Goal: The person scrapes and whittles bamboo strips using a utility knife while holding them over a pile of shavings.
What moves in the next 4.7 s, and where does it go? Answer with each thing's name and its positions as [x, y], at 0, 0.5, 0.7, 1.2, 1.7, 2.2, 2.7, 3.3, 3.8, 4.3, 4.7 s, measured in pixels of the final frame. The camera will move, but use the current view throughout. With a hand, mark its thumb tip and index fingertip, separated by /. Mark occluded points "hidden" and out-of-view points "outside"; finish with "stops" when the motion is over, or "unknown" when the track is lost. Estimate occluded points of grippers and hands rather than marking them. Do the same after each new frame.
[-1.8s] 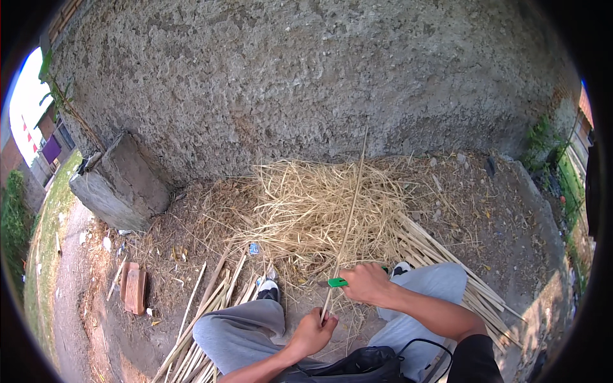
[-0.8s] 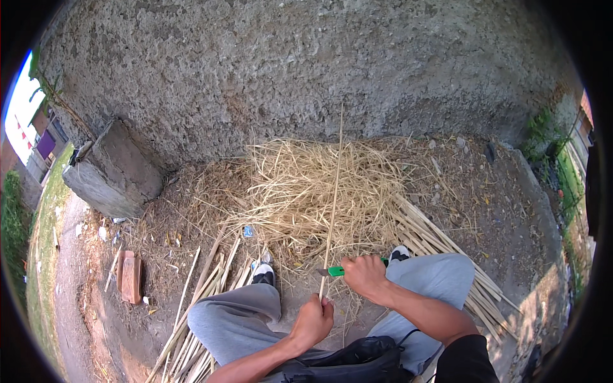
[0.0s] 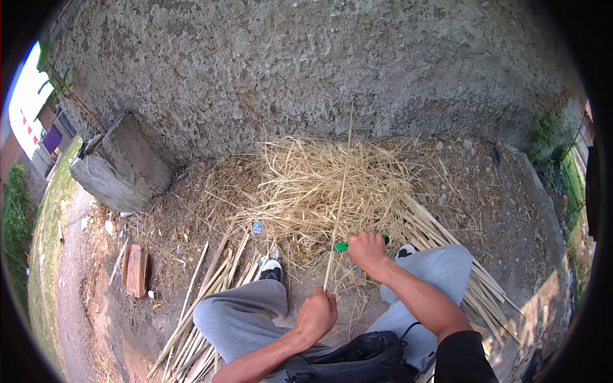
long bamboo strip: [340, 201] [349, 200] [349, 201] [369, 185] [352, 185] [374, 172] [357, 173] [356, 173] [355, 177] [354, 177] [348, 179]
green utility knife: [350, 246] [363, 244] [367, 234] [374, 237] [361, 242] [380, 195] [362, 248] [364, 219] [370, 200] [367, 200] [364, 176]
left hand: [331, 294]/[323, 299] [351, 281]/[350, 296] [349, 280]/[355, 297] [342, 287]/[343, 304] [336, 284]/[337, 296] [343, 281]/[337, 296] [339, 281]/[334, 293] [341, 281]/[335, 293] [336, 278]/[332, 291] [334, 279]/[331, 292] [329, 280]/[326, 293]
right hand: [354, 243]/[355, 245] [366, 242]/[366, 244] [383, 230]/[381, 232] [377, 240]/[375, 237] [366, 243]/[365, 244] [390, 205]/[390, 203] [368, 247]/[367, 247] [371, 219]/[370, 221] [376, 199]/[375, 203] [373, 199]/[373, 202] [373, 175]/[373, 180]

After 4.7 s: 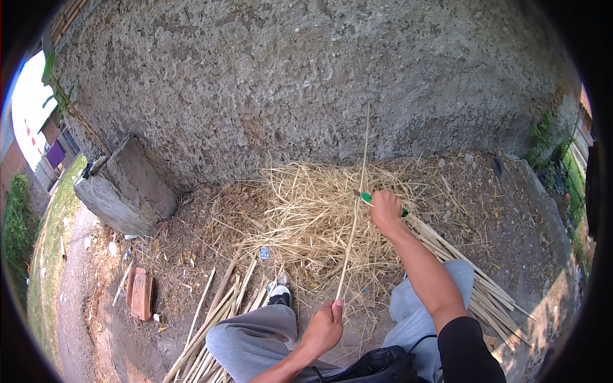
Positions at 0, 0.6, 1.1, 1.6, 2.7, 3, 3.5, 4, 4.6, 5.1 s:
long bamboo strip: [358, 205] [384, 207] [373, 203] [350, 188] [353, 203] [349, 202] [348, 202] [348, 201] stops
green utility knife: [373, 200] [400, 194] [381, 230] [397, 207] [368, 240] [366, 238] [359, 278] [356, 277] [356, 266] [357, 249]
left hand: [342, 304]/[339, 317] [352, 310]/[346, 323] [349, 319]/[344, 329] [325, 310]/[324, 324] [329, 302]/[341, 316] [326, 298]/[332, 320] stops
right hand: [382, 199]/[381, 203] [402, 204]/[404, 206] [388, 228]/[386, 231] [397, 215]/[399, 218] [344, 252]/[342, 249] [340, 253]/[343, 248] [348, 273]/[359, 270] [354, 263]/[363, 271] [360, 259]/[363, 261] [360, 243]/[361, 244]

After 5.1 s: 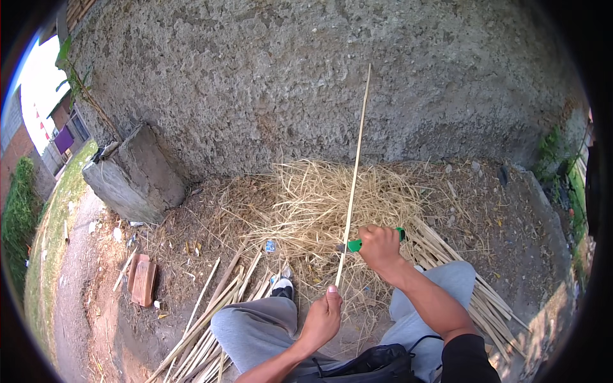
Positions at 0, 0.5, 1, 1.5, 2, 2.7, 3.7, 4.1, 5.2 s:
long bamboo strip: [352, 193] [379, 196] [371, 196] [373, 204] [371, 211] [377, 227] [373, 238] [376, 231] [392, 227]
green utility knife: [362, 244] [405, 191] [374, 244] [385, 216] [379, 222] [396, 202] [410, 213] [420, 211] [422, 209]
left hand: [333, 289]/[335, 312] [346, 295]/[346, 318] [344, 297]/[344, 318] [345, 304]/[343, 323] [346, 323]/[337, 328] [322, 373]/[319, 369] outside [238, 340]/[224, 323] [337, 229]/[340, 248]
right hand: [365, 238]/[366, 239] [406, 199]/[406, 194] [379, 245]/[378, 249] [384, 218]/[384, 224] [385, 224]/[383, 228] [396, 205]/[395, 211] [398, 194]/[400, 202] [402, 195]/[420, 210] [414, 188]/[415, 194]

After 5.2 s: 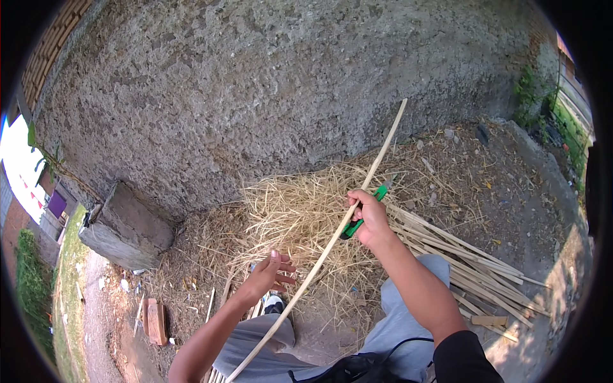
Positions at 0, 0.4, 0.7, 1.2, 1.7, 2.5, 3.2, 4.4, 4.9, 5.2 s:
long bamboo strip: [335, 237] [333, 228] [305, 225] [295, 238] [290, 242] [296, 237] [291, 239] [299, 243] [289, 247] [289, 249]
green utility knife: [366, 211] [376, 181] [361, 190] [328, 236] [318, 252] [307, 271] [306, 269] [309, 275] [302, 270] [304, 270]
left hand: [276, 252]/[290, 266] [306, 281]/[317, 295] [292, 273]/[302, 284] [288, 277]/[298, 288] [288, 279]/[297, 286] [288, 284]/[288, 293] [286, 287]/[283, 297] [287, 304]/[285, 315] stops
right hand: [352, 191]/[353, 197] [364, 162]/[364, 169] [341, 194]/[355, 202] [318, 243]/[329, 230] [311, 256]/[316, 251] [307, 276]/[308, 271] [306, 274]/[306, 269] [308, 281]/[310, 275] [302, 274]/[304, 270] [304, 275]/[306, 271]

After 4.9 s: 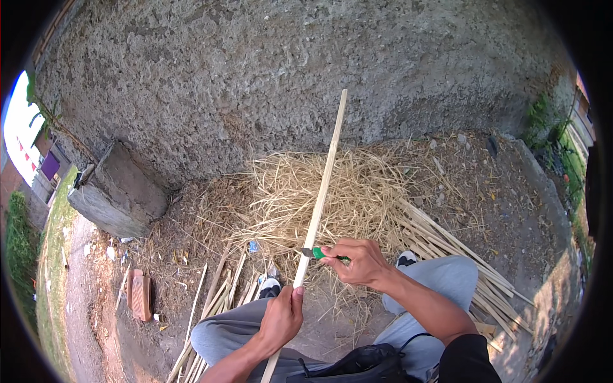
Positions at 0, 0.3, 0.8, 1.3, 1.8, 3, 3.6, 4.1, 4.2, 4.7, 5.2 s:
long bamboo strip: [313, 228] [314, 230] [317, 231] [372, 235] [318, 226] [352, 246] [321, 232] [338, 241] [329, 240] [355, 244] [329, 232]
green utility knife: [327, 255] [327, 255] [329, 256] [417, 187] [335, 267] [401, 186] [332, 264] [380, 206] [357, 236] [405, 191] [337, 266]
left hand: [300, 290]/[296, 302] [302, 291]/[296, 302] [303, 289]/[299, 300] [316, 316]/[310, 324] [304, 291]/[304, 300] [317, 315]/[308, 323] [307, 296]/[302, 306] [314, 306]/[305, 316] [311, 301]/[304, 311] [319, 315]/[309, 323] [312, 299]/[304, 309]
right hand: [326, 259]/[329, 255] [327, 260]/[329, 256] [329, 262]/[330, 256] [397, 188]/[398, 190] [332, 271]/[334, 265] [397, 187]/[399, 186] [331, 272]/[330, 266] [376, 209]/[376, 208] [354, 240]/[356, 236] [398, 195]/[400, 193] [337, 267]/[340, 262]

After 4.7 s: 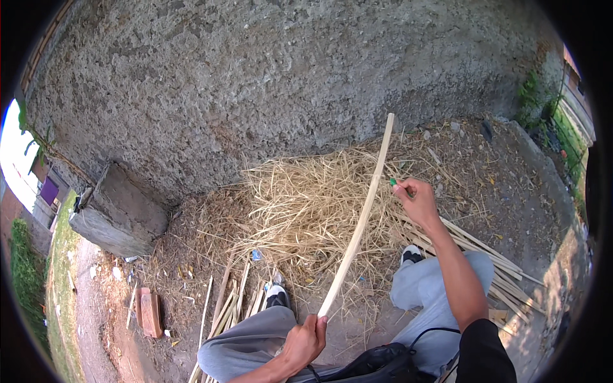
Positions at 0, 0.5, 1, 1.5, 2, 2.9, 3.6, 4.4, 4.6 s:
long bamboo strip: [353, 245] [326, 235] [329, 242] [320, 243] [358, 261] [330, 245] [367, 241] [362, 258] [362, 257]
green utility knife: [399, 188] [337, 269] [341, 270] [334, 262] [396, 192] [349, 251] [385, 229] [390, 232] [390, 232]
left hand: [323, 319]/[315, 328] [315, 304]/[308, 315] [316, 306]/[309, 315] [312, 302]/[306, 313] [324, 322]/[314, 331] [322, 305]/[314, 315] [323, 306]/[339, 330] [314, 290]/[315, 280] [322, 314]/[322, 307]
right hand: [392, 193]/[395, 190] [337, 270]/[340, 265] [339, 273]/[341, 267] [333, 267]/[335, 262] [388, 196]/[389, 196] [343, 261]/[344, 252] [373, 210]/[372, 210] [380, 212]/[376, 214] [379, 212]/[375, 213]

